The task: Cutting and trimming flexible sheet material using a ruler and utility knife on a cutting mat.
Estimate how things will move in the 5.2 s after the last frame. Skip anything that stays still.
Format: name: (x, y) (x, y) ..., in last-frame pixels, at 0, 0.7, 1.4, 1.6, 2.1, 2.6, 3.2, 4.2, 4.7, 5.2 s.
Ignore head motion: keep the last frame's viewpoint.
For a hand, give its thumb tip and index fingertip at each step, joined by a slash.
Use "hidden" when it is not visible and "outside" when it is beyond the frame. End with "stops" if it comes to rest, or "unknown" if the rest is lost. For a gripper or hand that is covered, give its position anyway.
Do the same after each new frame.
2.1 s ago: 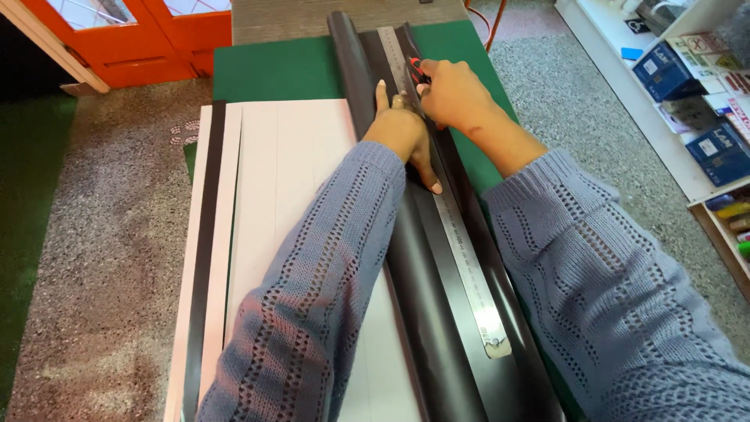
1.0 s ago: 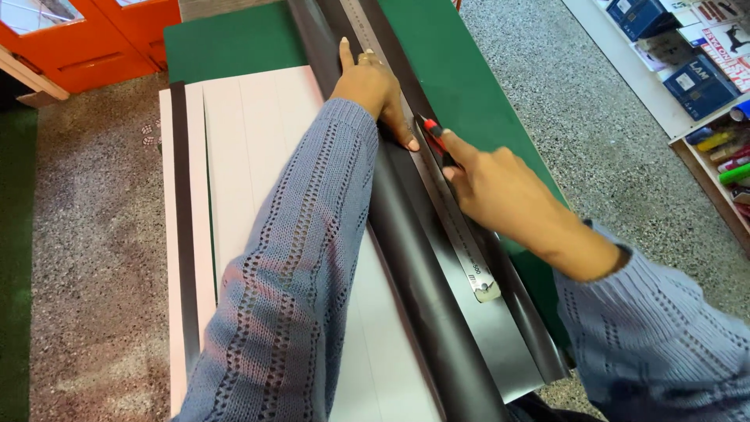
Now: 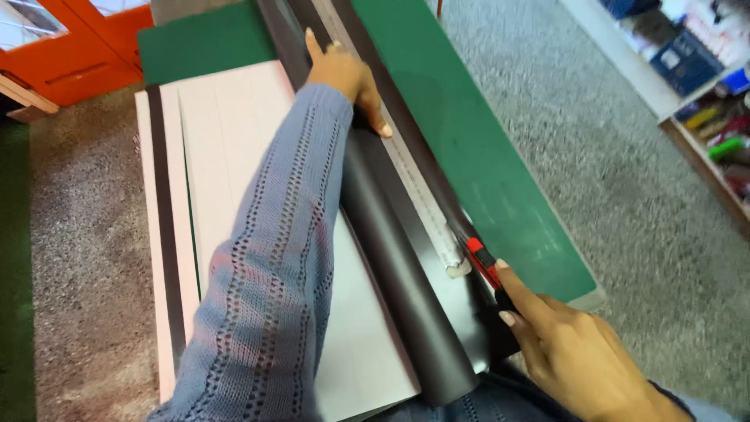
red and black utility knife: (492, 272) (500, 174) stops
long steel ruler: (393, 143) (386, 136) (386, 136) (386, 136) (386, 136) (386, 136) (391, 140) (396, 132) (407, 162) (418, 182)
dark curled flexible sheet: (377, 185) (374, 198) (372, 195) (372, 193) (371, 186) (369, 189) (375, 205) (361, 173) (366, 174) (354, 173)
white lined sheet with black stripe: (229, 193) (229, 193) (266, 257) (267, 254) (274, 234) (274, 167) stops
left hand: (393, 137)/(363, 82) (214, 101)/(183, 16) (207, 160)/(144, 124) (313, 187)/(288, 131) (327, 192)/(302, 123) (337, 150)/(329, 93) (391, 171)/(362, 140) (353, 121)/(343, 92) (351, 118)/(347, 95) (353, 119)/(360, 99)
right hand: (516, 325)/(506, 262) (519, 235)/(519, 189) (488, 279)/(486, 255) (488, 276)/(486, 264) (485, 266)/(478, 249) (486, 292)/(486, 263) (489, 287)/(488, 272) (439, 290)/(431, 245) (461, 329)/(449, 287) (476, 370)/(470, 327)

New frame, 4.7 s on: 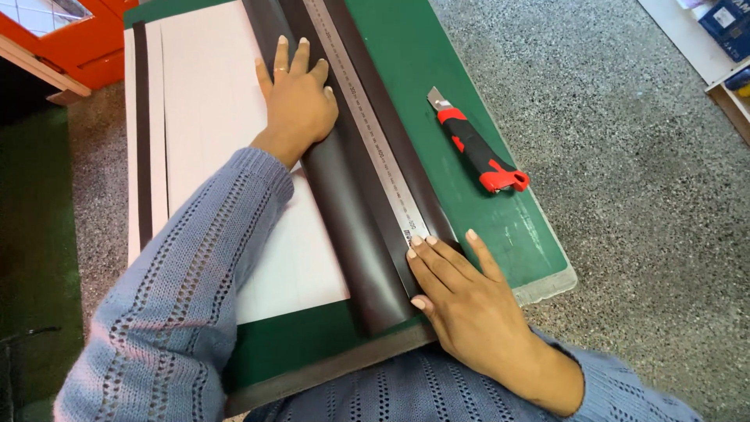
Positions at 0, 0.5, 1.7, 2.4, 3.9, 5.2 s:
red and black utility knife: (473, 145) (473, 145) (473, 145) (473, 145) (475, 126) (411, 180)
long steel ruler: (367, 131) (376, 152) (385, 161) (391, 162) (381, 157) (373, 147)
dark curled flexible sheet: (341, 147) (342, 148) (338, 149) (351, 161) (321, 110) (300, 131)
left hand: (326, 89)/(324, 65) (328, 90)/(336, 69) (359, 108)/(344, 91) (385, 128)/(355, 82) (417, 217)/(365, 134) (397, 217)/(374, 137)
right hand: (417, 299)/(407, 258) (430, 339)/(424, 297) (453, 335)/(447, 324) (446, 315)/(455, 321) (475, 160)/(479, 119) (412, 225)/(413, 176)

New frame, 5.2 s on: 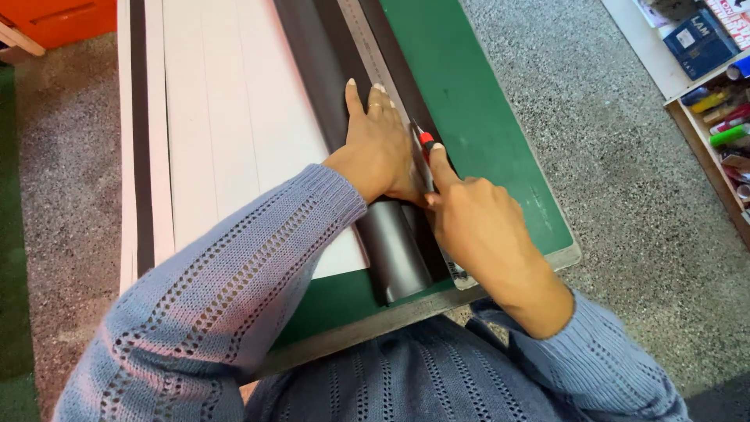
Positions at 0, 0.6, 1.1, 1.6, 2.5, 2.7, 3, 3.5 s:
red and black utility knife: (436, 156) (465, 223) (491, 295) (508, 329) (518, 160) stops
long steel ruler: (402, 121) (413, 149) (421, 163) (423, 161) (406, 126) (401, 121) (366, 57) (454, 122)
dark curled flexible sheet: (340, 94) (342, 114) (348, 118) (351, 114) (347, 89) (339, 94) (330, 92) (414, 111)
narrow dark flexible strip: (416, 100) (416, 100) (416, 100) (416, 100) (416, 100) (416, 100) (425, 160) (620, 244)
left hand: (415, 194)/(395, 113) (443, 215)/(397, 114) (441, 213)/(399, 129) (440, 210)/(393, 124) (441, 207)/(393, 112) (442, 208)/(393, 111) (440, 207)/(401, 88) (557, 268)/(537, 227)
right hand: (435, 201)/(437, 153) (467, 277)/(469, 216) (495, 358)/(499, 293) (509, 401)/(519, 329) (457, 219)/(473, 185) (453, 228)/(469, 183) (478, 238)/(478, 213) (648, 276)/(659, 303)

